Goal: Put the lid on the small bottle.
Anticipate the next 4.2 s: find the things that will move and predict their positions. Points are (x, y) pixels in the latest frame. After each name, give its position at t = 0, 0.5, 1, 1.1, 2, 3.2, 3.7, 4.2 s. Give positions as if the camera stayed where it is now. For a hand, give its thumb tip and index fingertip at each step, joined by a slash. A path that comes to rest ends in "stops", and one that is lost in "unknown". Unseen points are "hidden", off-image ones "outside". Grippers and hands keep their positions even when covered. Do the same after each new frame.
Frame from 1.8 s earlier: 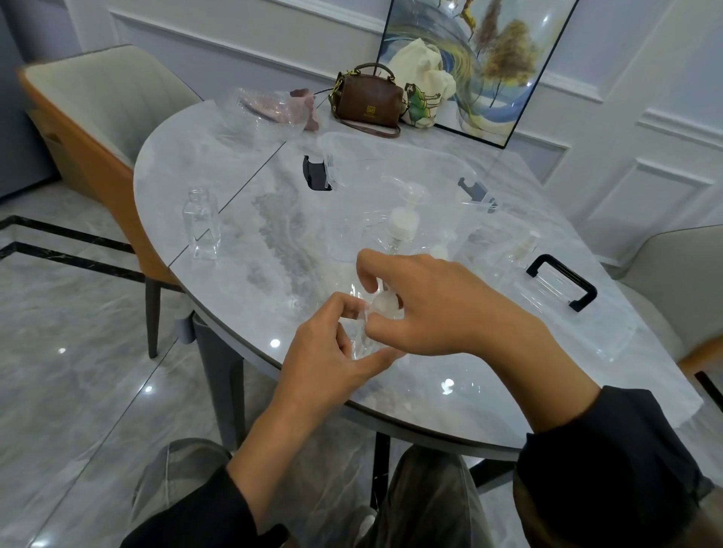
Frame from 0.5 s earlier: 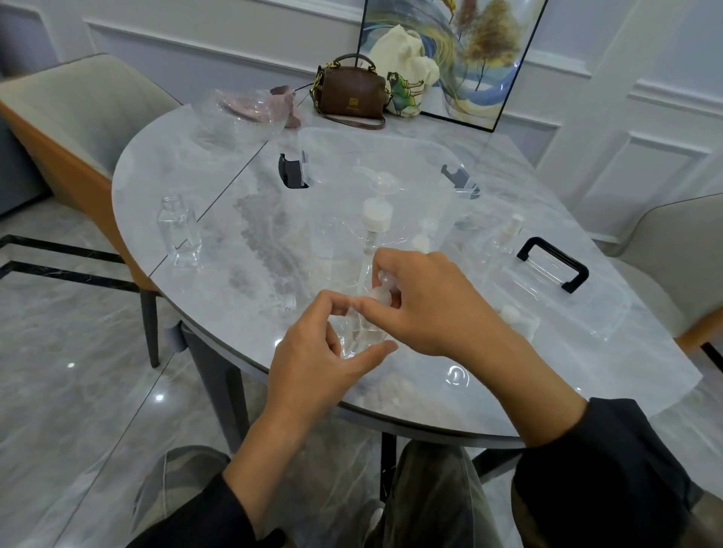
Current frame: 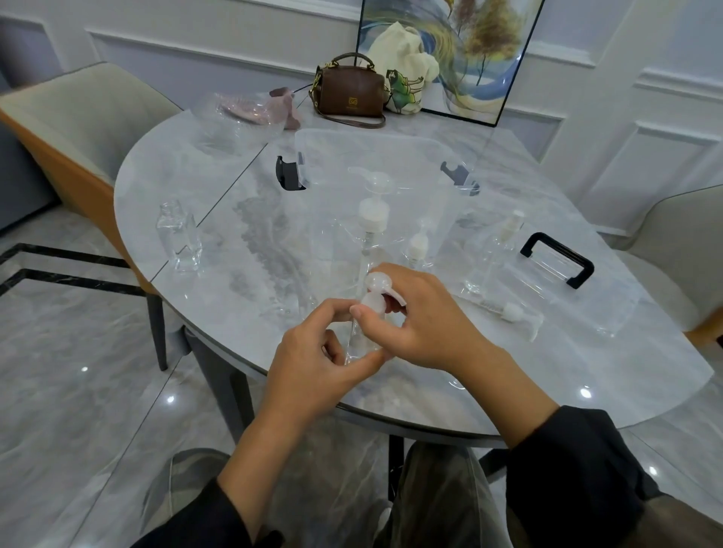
clear square pump bottle: (361, 333) (366, 338) (309, 291) (302, 281) (302, 271) stops
clear square bottle: (180, 237) (180, 237) (180, 237) (180, 237) (181, 245) (213, 288) (346, 336) (368, 338)
white pump lid with tube: (511, 312) (511, 312) (514, 311) (515, 311) (521, 309) (454, 312) (493, 281) (447, 293)
left hand: (391, 349)/(366, 311) (396, 352)/(361, 321) (341, 301)/(303, 272) (331, 284)/(295, 259) (217, 247)/(182, 230) (247, 306)/(205, 269) (380, 367)/(350, 316) (404, 364)/(379, 313)
right hand: (355, 302)/(379, 310) (356, 304)/(392, 328) (473, 282)/(491, 292) (487, 293)/(497, 287) (501, 315)/(512, 297) (447, 317)/(445, 302) (481, 278)/(479, 268) (427, 302)/(428, 283)

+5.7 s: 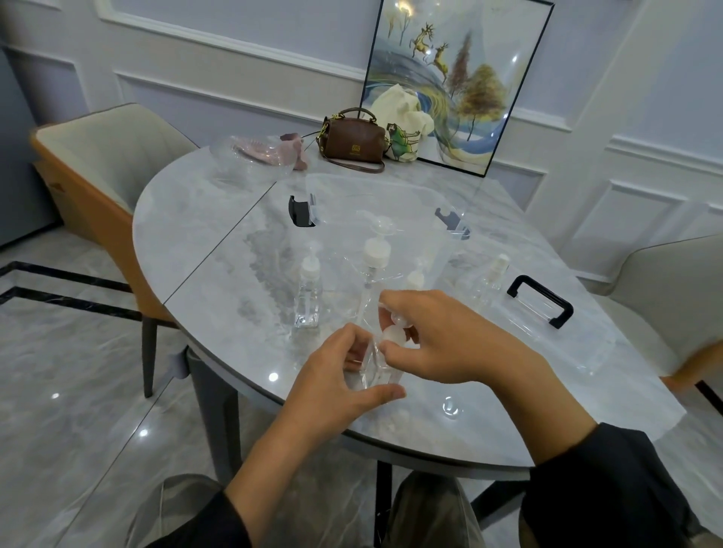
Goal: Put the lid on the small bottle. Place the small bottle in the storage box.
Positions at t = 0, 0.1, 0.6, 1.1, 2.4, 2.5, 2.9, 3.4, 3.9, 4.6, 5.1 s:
clear square bottle: (381, 364) (381, 363) (382, 363) (385, 363) (387, 366) (385, 366) (388, 372) (386, 353) (377, 341) (336, 216) (246, 165)
white pump lid with tube: (394, 336) (398, 327) (399, 323) (402, 320) (407, 321) (406, 321) (403, 325) (402, 309) (395, 296) (377, 149) (268, 122)
clear plastic storage box: (375, 232) (375, 232) (375, 232) (375, 232) (375, 232) (375, 232) (375, 232) (377, 232) (357, 227) (290, 232) (253, 240)
left hand: (408, 387)/(376, 350) (407, 387)/(377, 350) (408, 388)/(378, 347) (409, 386)/(380, 347) (415, 383)/(375, 349) (415, 382)/(375, 345) (299, 289)/(310, 286) (304, 175)/(320, 194) (298, 194)/(292, 215) (227, 197)/(225, 224) (194, 213)/(195, 244)
right hand: (375, 345)/(391, 333) (366, 329)/(410, 333) (365, 322)/(417, 331) (367, 322)/(418, 334) (371, 332)/(405, 331) (371, 329)/(406, 331) (374, 330)/(400, 325) (380, 325)/(400, 320) (386, 309)/(404, 314) (400, 146)/(395, 153) (289, 121)/(288, 123)

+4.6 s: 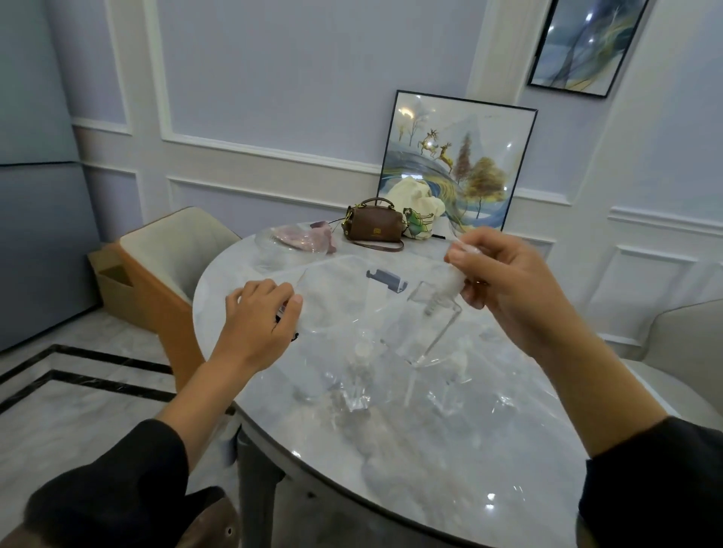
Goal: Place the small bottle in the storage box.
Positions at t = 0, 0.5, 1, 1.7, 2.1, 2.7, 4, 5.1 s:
clear square pump bottle: (357, 383) (357, 383) (357, 383) (357, 383) (357, 383) (344, 277) (319, 324) (319, 324)
clear square bottle: (424, 325) (326, 273) (291, 306) (288, 317) stops
white pump lid with tube: (451, 275) (344, 239) (301, 275) (290, 288) stops
clear plastic storage box: (342, 319) (310, 329) (293, 333) (274, 335) (274, 338) (272, 335) (271, 327) (312, 343)
left hand: (294, 293)/(288, 315) (272, 311)/(270, 336) (273, 328)/(267, 348) (282, 330)/(266, 355) (289, 327)/(272, 355) (290, 329)/(274, 355) (289, 330)/(272, 356) (330, 346)/(312, 375)
right hand: (449, 255)/(446, 261) (345, 231)/(345, 232) (301, 271)/(297, 270) (328, 286)/(329, 290) (377, 346)/(353, 343) (341, 210)/(343, 212) (316, 261)/(322, 262) (459, 355)/(461, 352)

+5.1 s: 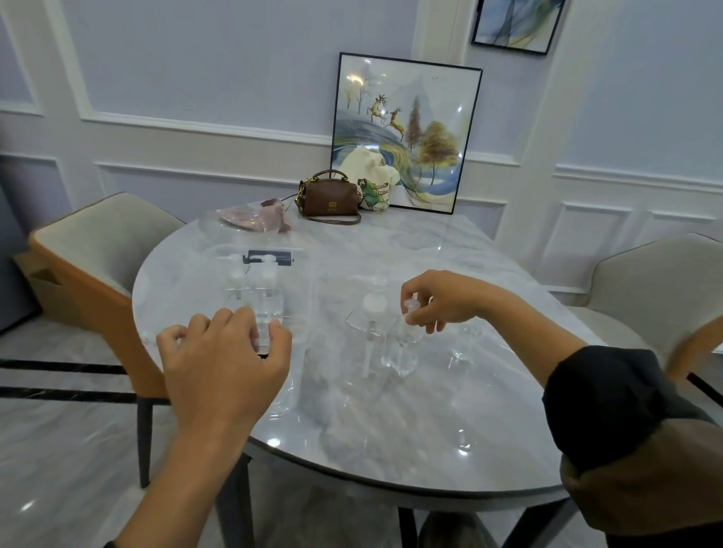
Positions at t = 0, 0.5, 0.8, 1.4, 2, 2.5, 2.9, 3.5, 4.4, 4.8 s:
small clear pump bottle: (402, 346) (410, 239) (286, 256) (230, 295) (239, 308) (239, 308) (239, 308) (239, 308) hidden hidden
slim clear spray bottle: (465, 339) (465, 339) (465, 339) (465, 339) (465, 339) (465, 339) (476, 330) (377, 226) (249, 299) hidden
right hand: (409, 319)/(411, 316) (415, 198)/(414, 197) (308, 211)/(303, 210) (242, 269)/(234, 278) (259, 249)/(250, 242) (448, 263)/(445, 260) (472, 309)/(472, 302) (394, 186)/(396, 179) (264, 280)/(255, 271) (321, 275)/(322, 264)

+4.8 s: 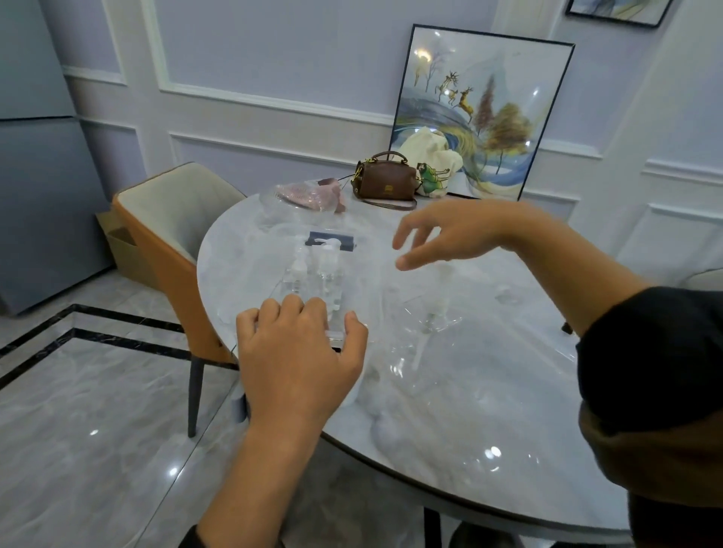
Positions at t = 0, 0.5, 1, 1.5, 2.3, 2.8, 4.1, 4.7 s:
large clear pump bottle: (427, 330) (437, 324) (385, 210) (312, 287) (327, 308) hidden hidden hidden
clear plastic storage box: (313, 307) (314, 311) (315, 314) (315, 314) (315, 314) (384, 318) (444, 329) (444, 336)
clear box lid with black handle: (548, 333) (548, 333) (548, 333) (548, 333) (548, 333) (548, 333) (557, 248) (444, 285)
left hand: (349, 313)/(324, 341) (352, 313)/(329, 345) (288, 309)/(256, 291) (292, 311)/(253, 283) (288, 315)/(286, 330) (335, 300)/(348, 307) (341, 290)/(351, 282) (374, 306)/(343, 267)
right hand: (392, 263)/(391, 250) (439, 296)/(444, 289) (414, 158)/(422, 163) (324, 262)/(342, 231) (412, 239)/(410, 241) (609, 306)/(612, 301) (524, 219)/(518, 230) (421, 256)/(416, 264)

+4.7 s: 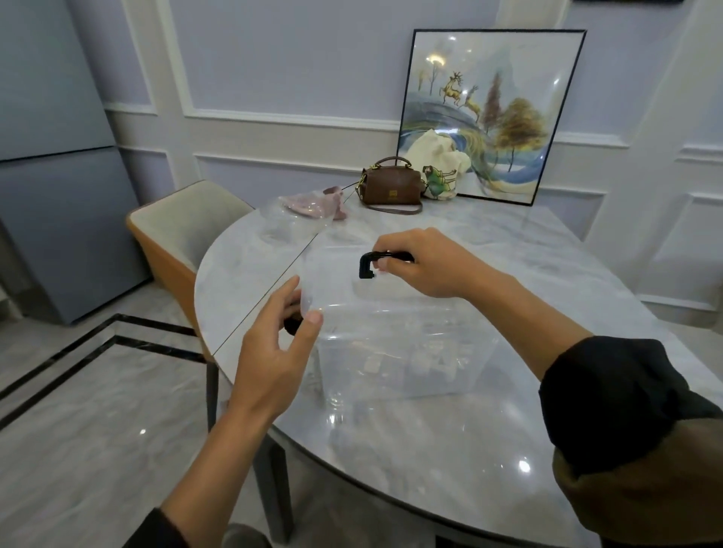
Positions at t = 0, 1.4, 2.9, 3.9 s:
clear box lid with black handle: (393, 288) (410, 293) stops
left hand: (312, 310)/(297, 273) (336, 312)/(318, 293) (330, 301)/(320, 294) (328, 303)/(318, 296)
right hand: (380, 260)/(377, 267) (447, 259)/(432, 245) (480, 265)/(475, 246) (482, 266)/(475, 248)

